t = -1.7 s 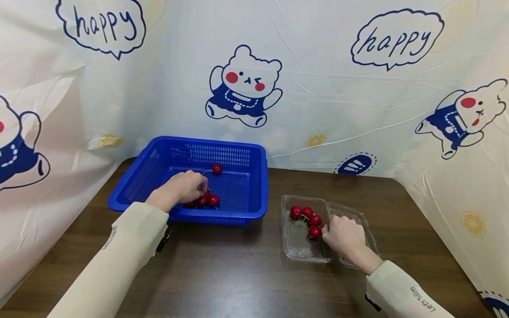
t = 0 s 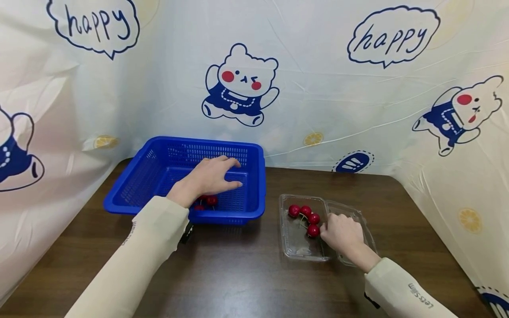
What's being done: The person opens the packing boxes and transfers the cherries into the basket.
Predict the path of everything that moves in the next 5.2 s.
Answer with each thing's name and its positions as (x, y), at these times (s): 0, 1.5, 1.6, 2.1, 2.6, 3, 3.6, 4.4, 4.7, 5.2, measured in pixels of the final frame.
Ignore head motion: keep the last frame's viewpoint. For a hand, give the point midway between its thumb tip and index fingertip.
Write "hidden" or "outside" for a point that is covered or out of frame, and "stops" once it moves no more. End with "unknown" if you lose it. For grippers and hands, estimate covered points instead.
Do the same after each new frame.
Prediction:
left hand: (234, 175) (307, 215) (309, 218) (311, 233) (306, 232) (307, 234) (309, 238) (308, 237) (306, 233) (303, 229)

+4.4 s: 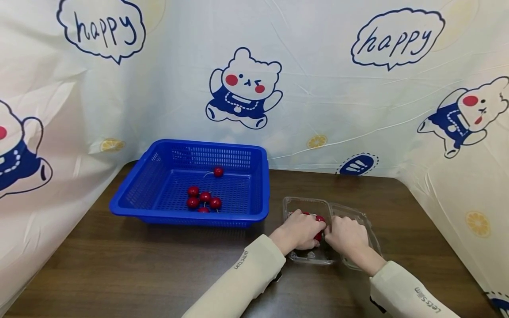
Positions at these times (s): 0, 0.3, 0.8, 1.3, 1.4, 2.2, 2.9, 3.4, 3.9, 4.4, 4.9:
red cherry: (318, 236) (317, 233) (315, 230) (315, 227) (314, 224) (306, 203) (293, 187) (263, 179) (241, 176) (222, 177) (209, 183)
left hand: (312, 239) (310, 235) (307, 231) (308, 226) (307, 224) (300, 205) (287, 189) (260, 180) (237, 179) (218, 180) (205, 185)

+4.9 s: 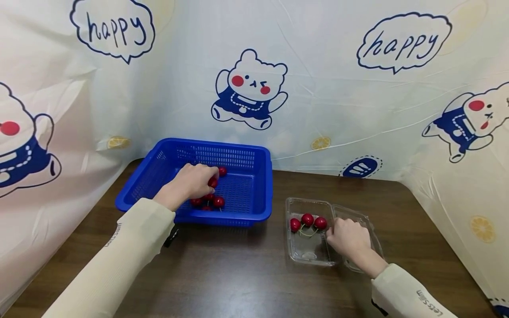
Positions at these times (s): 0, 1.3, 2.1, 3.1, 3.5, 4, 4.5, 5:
red cherry: (212, 183) (203, 205) stops
left hand: (208, 185) (200, 196) (209, 189) (244, 176) (262, 178) (288, 187) (305, 212) (308, 223)

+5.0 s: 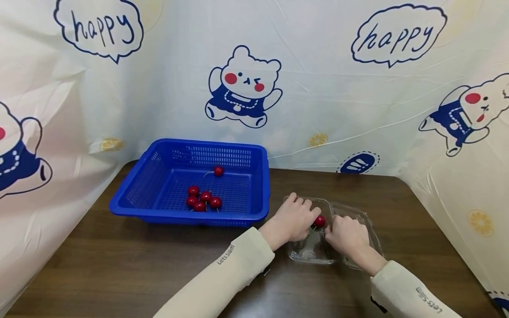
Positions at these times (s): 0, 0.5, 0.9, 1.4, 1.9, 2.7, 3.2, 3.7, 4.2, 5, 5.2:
left hand: (305, 221) (299, 228) (296, 228) (296, 233) (300, 236) (299, 232) (301, 230) (305, 218) (301, 206) (282, 185) (276, 180)

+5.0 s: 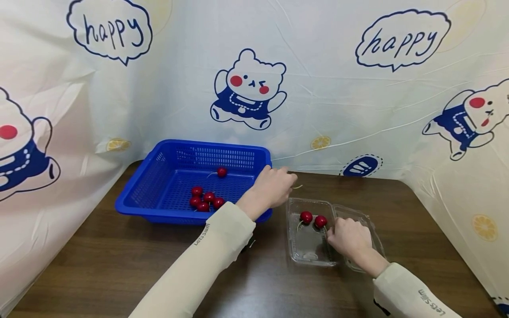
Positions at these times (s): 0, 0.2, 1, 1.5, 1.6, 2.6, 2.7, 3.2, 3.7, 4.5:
left hand: (286, 187) (279, 181) (244, 169) (226, 171) (221, 173) (201, 182) (201, 182) (198, 184) (197, 184) (208, 176)

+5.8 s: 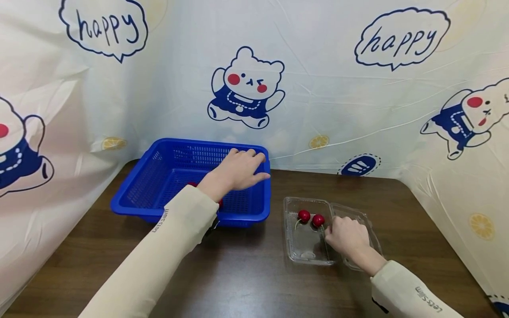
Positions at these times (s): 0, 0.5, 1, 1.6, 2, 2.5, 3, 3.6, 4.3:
red cherry: (303, 216) (303, 216) (303, 216) hidden hidden hidden (313, 225) stops
left hand: (260, 167) (284, 179) (304, 200) (303, 217) (301, 219) (302, 224) (301, 229) stops

